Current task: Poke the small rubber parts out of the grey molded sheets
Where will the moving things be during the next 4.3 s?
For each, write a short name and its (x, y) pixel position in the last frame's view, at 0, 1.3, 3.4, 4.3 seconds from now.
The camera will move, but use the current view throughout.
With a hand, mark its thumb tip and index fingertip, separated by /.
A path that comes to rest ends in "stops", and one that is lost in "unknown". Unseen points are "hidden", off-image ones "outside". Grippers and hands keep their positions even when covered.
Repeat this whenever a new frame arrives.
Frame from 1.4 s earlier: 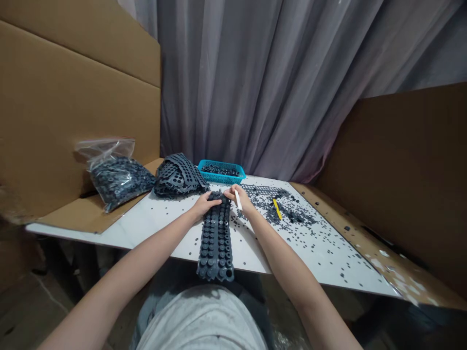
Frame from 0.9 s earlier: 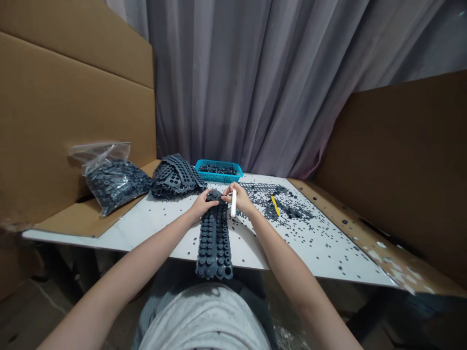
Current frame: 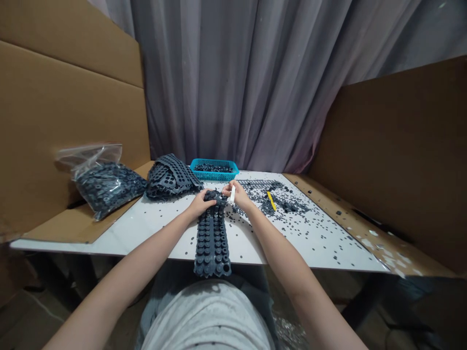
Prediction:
white stick tool: (232, 196) hidden hidden (238, 208)
left hand: (216, 196)/(216, 193) (216, 194)/(212, 179) (208, 202)/(209, 201) (217, 196)/(217, 193)
right hand: (222, 191)/(232, 187) (224, 183)/(232, 184) (232, 181)/(227, 187) (234, 198)/(231, 195)

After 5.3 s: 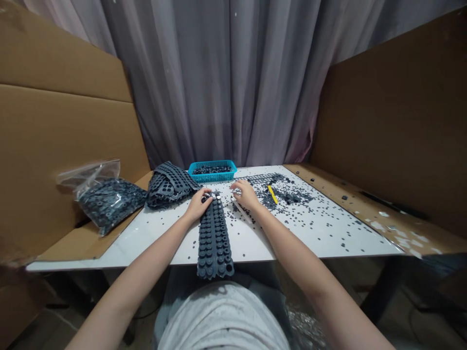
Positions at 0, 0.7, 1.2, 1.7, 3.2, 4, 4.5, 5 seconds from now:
white stick tool: (238, 193) (235, 178) (231, 196) (232, 198) (234, 199) (231, 207) (231, 203) (234, 212)
left hand: (213, 197)/(212, 191) (213, 206)/(214, 201) (214, 208)/(214, 203) unknown
right hand: (234, 196)/(228, 195) (232, 188)/(234, 195) (222, 192)/(225, 199) (220, 201)/(220, 201) (217, 204)/(220, 206) (217, 205)/(218, 205) (219, 204)/(221, 207) (218, 211)/(217, 211)

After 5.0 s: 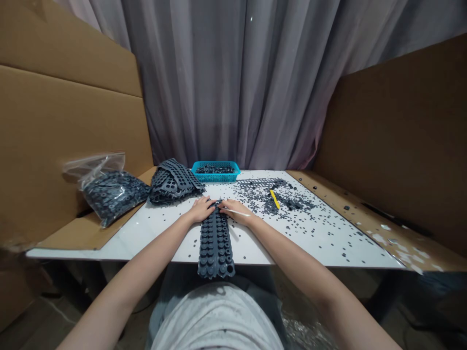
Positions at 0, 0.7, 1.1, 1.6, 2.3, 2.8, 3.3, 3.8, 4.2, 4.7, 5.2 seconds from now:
grey molded rubber sheet: (215, 236) (217, 232) (217, 226) (217, 227) hidden hidden (218, 227) stops
white stick tool: (236, 213) (240, 200) (234, 204) (234, 207) (232, 206) (231, 206) (230, 205) (230, 206) (236, 209) (245, 195) (235, 210)
right hand: (220, 211)/(219, 211) (229, 200)/(229, 201) (222, 205)/(222, 206) (220, 207)/(219, 207) (222, 206)/(221, 209) (222, 208)/(221, 209) (221, 208)/(220, 208) (222, 207)/(220, 209) (221, 208)/(220, 209) (233, 195)/(232, 198) (223, 212)/(224, 215)

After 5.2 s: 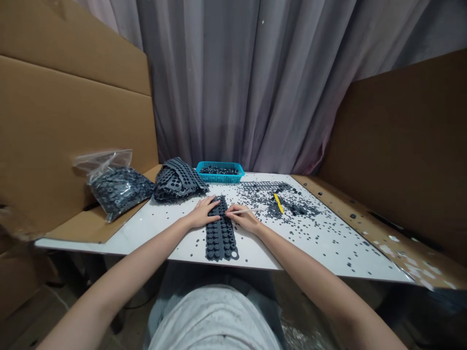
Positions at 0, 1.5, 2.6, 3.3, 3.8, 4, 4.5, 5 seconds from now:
white stick tool: (238, 212) (240, 208) (247, 216) (238, 217) (245, 224) (247, 229) (238, 218) (240, 218)
right hand: (226, 214)/(226, 216) (231, 208)/(231, 210) (231, 210)/(229, 211) (226, 221)/(225, 222) (227, 223)/(223, 222) (229, 218)/(226, 217) stops

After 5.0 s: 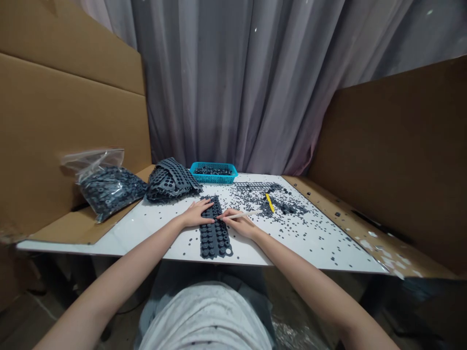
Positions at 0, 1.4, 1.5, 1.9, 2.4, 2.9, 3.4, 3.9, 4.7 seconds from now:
white stick tool: (233, 217) (247, 214) (244, 216) (238, 220) (241, 233) (254, 212) (246, 216) (240, 220) (239, 219)
right hand: (222, 218)/(221, 220) (227, 215)/(225, 216) (225, 219)/(223, 221) (224, 223)/(222, 224) (221, 224)/(219, 224) (233, 210)/(232, 212) (226, 219)/(225, 221) stops

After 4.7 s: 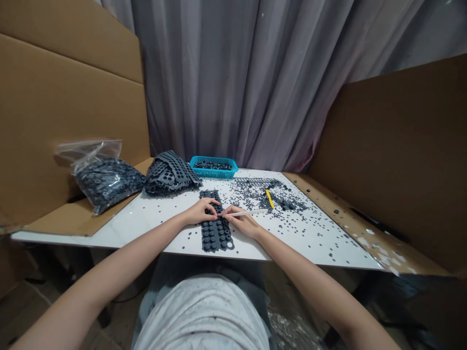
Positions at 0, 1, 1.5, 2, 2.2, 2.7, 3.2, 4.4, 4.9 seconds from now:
white stick tool: (239, 214) (245, 216) (246, 213) (250, 208) (261, 200) (240, 213) (243, 214) (247, 214) (249, 212)
left hand: (218, 219)/(216, 219) (218, 219)/(216, 219) (217, 219)/(216, 219) (216, 219)/(216, 219) (216, 219)/(216, 219) (216, 220)/(216, 218) (217, 220)/(217, 219) (217, 220)/(217, 218) (207, 206)/(207, 211)
right hand: (225, 215)/(223, 218) (225, 215)/(223, 218) (224, 215)/(224, 218) (230, 207)/(228, 210) (241, 197)/(241, 202) (223, 219)/(226, 219) (223, 218)/(227, 219) (228, 212)/(229, 214) (227, 219)/(229, 221)

